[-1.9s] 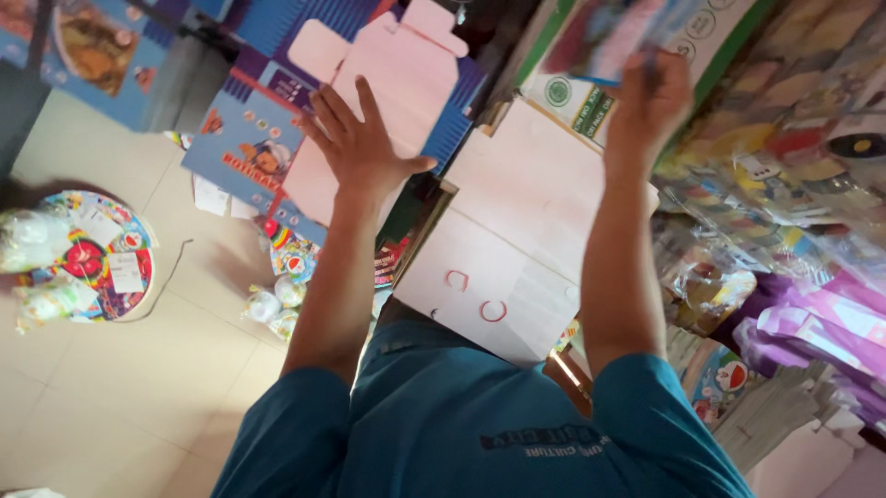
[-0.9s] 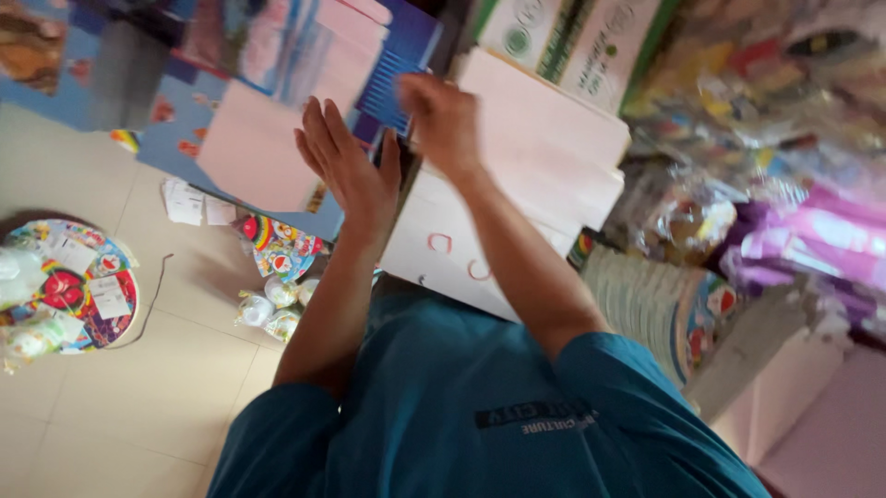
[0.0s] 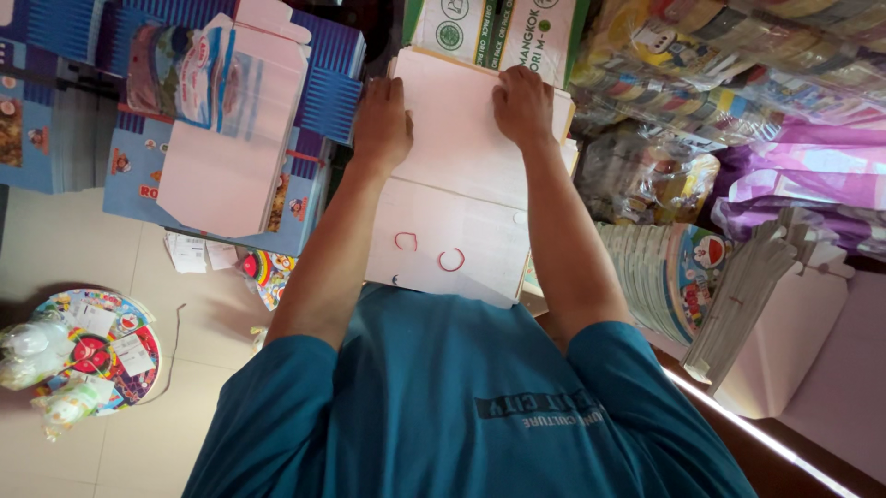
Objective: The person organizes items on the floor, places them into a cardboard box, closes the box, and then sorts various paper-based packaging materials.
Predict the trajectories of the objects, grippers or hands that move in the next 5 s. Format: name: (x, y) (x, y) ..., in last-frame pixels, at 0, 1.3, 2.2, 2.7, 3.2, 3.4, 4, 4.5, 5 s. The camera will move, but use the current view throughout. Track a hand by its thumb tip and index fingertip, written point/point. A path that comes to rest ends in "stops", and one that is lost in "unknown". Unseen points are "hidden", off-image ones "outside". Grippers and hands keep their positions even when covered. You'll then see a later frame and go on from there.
tied bundle of flat green-and-yellow boxes with white backs: (461, 180) (451, 186) (451, 186) (465, 187) (466, 192) (466, 186) (468, 191) (474, 193) (531, 236)
left hand: (410, 111)/(398, 78) (372, 232)/(369, 227) (371, 333)/(367, 327) (385, 202)/(366, 203) (400, 189)/(371, 175) (398, 187)/(370, 181) (387, 177)/(380, 178) (371, 171)/(371, 177) (496, 233)/(501, 212)
right hand: (498, 87)/(501, 79) (409, 278)/(401, 267) (405, 285)/(401, 283) (490, 218)/(544, 191) (512, 214)/(559, 193) (512, 224)/(540, 212) (537, 233)/(536, 214) (541, 233)/(542, 195) (525, 241)/(547, 198)

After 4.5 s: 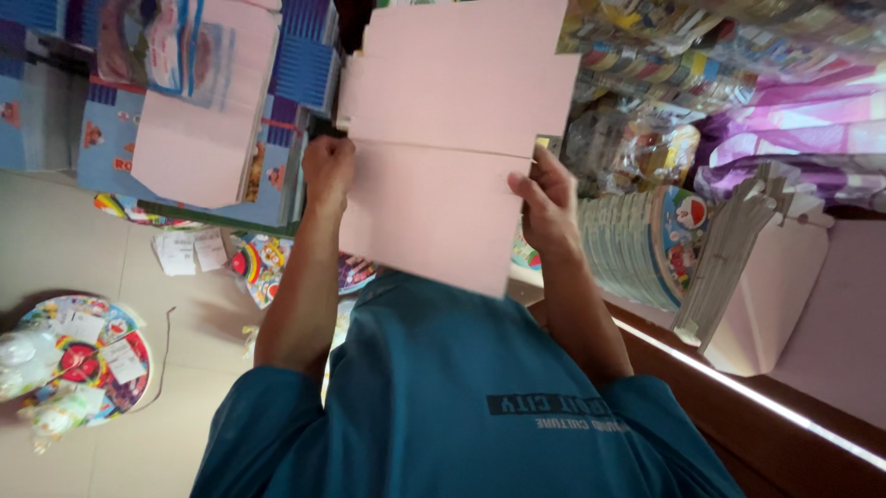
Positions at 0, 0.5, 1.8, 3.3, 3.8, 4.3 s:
tied bundle of flat green-and-yellow boxes with white backs: (446, 144) (493, 153) (445, 140) (446, 148) (440, 150) (437, 157)
left hand: (348, 141)/(349, 148) (465, 170)/(472, 156) (346, 177)/(340, 179) (339, 109)/(362, 51) (376, 175)/(354, 175) (368, 180)/(339, 176)
right hand: (514, 180)/(514, 143) (490, 168)/(511, 125) (523, 181)/(539, 184) (554, 157)/(569, 117) (511, 194)/(520, 201) (526, 191)/(558, 121)

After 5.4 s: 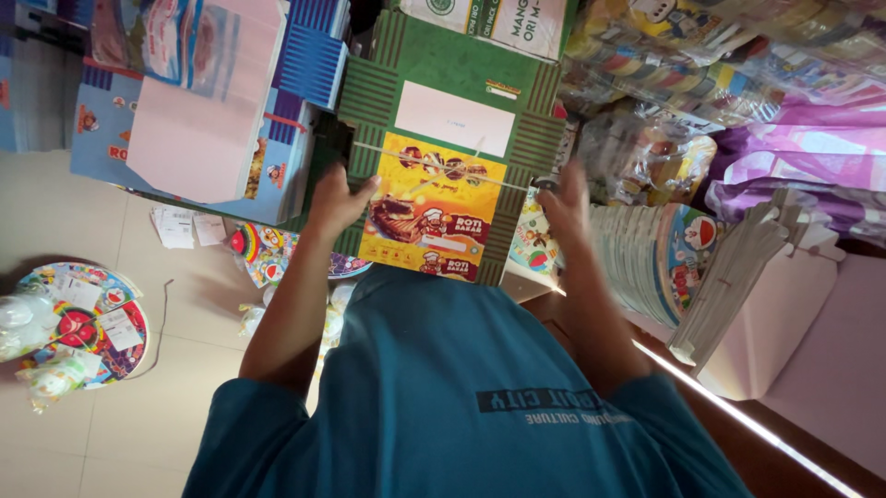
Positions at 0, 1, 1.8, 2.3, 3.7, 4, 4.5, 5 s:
white-and-green cardboard carton: (491, 22) (491, 22) outside outside outside outside outside outside
left hand: (378, 181)/(351, 174) (418, 89)/(382, 91) (455, 1)/(451, 3) outside (434, 9)/outside (434, 38)/(432, 31) (446, 8)/(438, 4) (443, 27)/(438, 27)
right hand: (535, 193)/(562, 153) (567, 100)/(572, 101) outside outside (544, 33)/(547, 42) (556, 27)/(564, 23) (507, 59)/(512, 47) (501, 54)/(502, 38)

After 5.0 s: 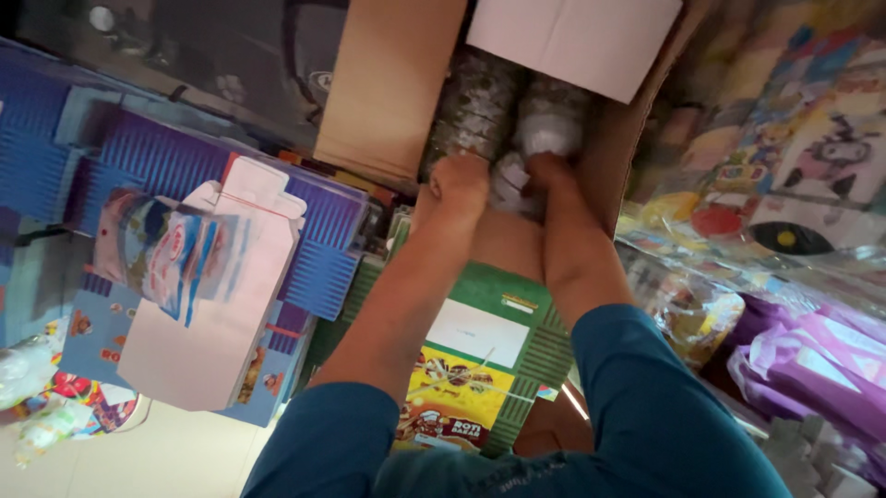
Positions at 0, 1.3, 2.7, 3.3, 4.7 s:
white-and-green cardboard carton: (509, 122) (523, 108) (526, 59) stops
pack of white bowls in flower-print wrap: (509, 180) (470, 134) (462, 83) (371, 199) outside
pack of white bowls in flower-print wrap: (550, 133) (550, 133) (533, 129) (546, 257) outside
left hand: (466, 187)/(461, 184) (477, 121)/(448, 118) (439, 89)/(433, 81) (294, 208)/(336, 158) outside/(305, 484)
right hand: (524, 197)/(527, 177) outside (545, 115)/(553, 105) (632, 207)/(601, 160) (499, 425)/(478, 391)

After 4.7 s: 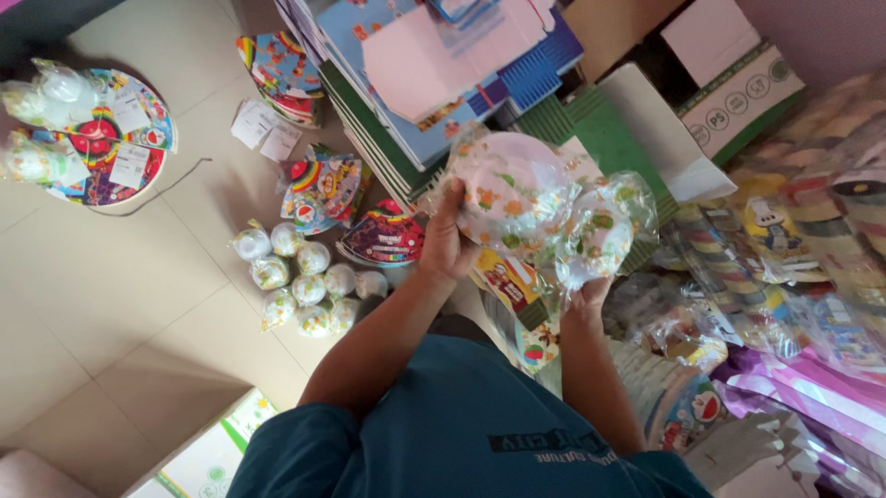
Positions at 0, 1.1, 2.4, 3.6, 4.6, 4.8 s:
pack of white bowls in flower-print wrap: (509, 190) (459, 196) outside (47, 99) (10, 309) outside
pack of white bowls in flower-print wrap: (599, 232) (540, 219) outside (84, 193) (93, 392) (138, 376)
left hand: (453, 185)/(483, 172) (398, 192)/(431, 178) outside outside/(48, 112) outside/(26, 330) outside/(18, 356)
right hand: (609, 239)/(597, 215) (564, 232)/(542, 203) (169, 23)/(166, 6) (210, 236)/(204, 207) (237, 341)/(215, 319) (252, 331)/(230, 312)

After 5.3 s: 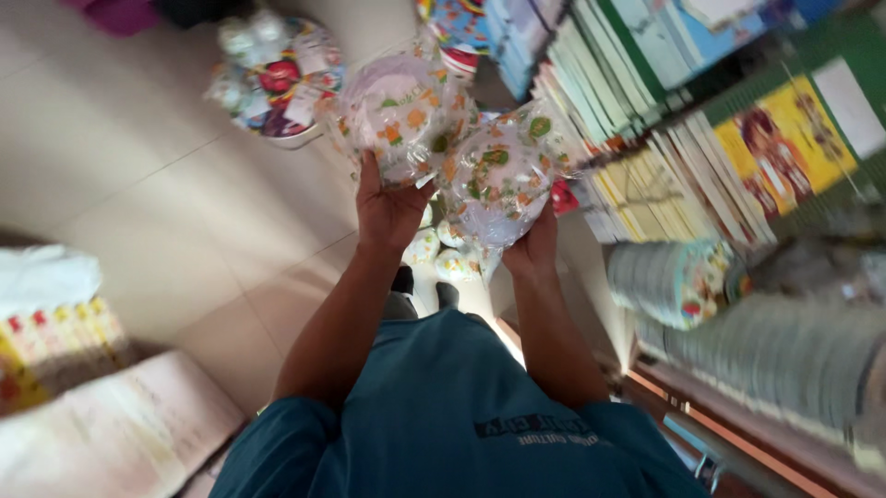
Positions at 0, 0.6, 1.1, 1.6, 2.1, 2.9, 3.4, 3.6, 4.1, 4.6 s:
pack of white bowls in flower-print wrap: (397, 118) (484, 184) (401, 195) (235, 163) (130, 125) (185, 46) (262, 75) (273, 69) (301, 41) (310, 48)
pack of white bowls in flower-print wrap: (501, 177) (556, 266) (510, 240) (387, 160) (328, 64) (311, 18) (315, 58) (317, 50) hidden hidden
left hand: (364, 155)/(392, 132) (444, 205)/(472, 196) (372, 233)/(400, 208) (193, 201)/(222, 172) (94, 160)/(121, 136) (160, 66)/(184, 63) (241, 86)/(257, 82) (255, 79)/(269, 79) (303, 52)/(279, 34) (314, 70)/(297, 58)
right hand: (544, 186)/(521, 169) (603, 278)/(582, 255) (570, 230)/(535, 216) (420, 156)/(397, 144) (355, 60)/(337, 52) (332, 13)/(323, 20) (327, 48)/(324, 52) (331, 46)/(348, 52) (312, 55)/(318, 34) (320, 74)/(318, 44)

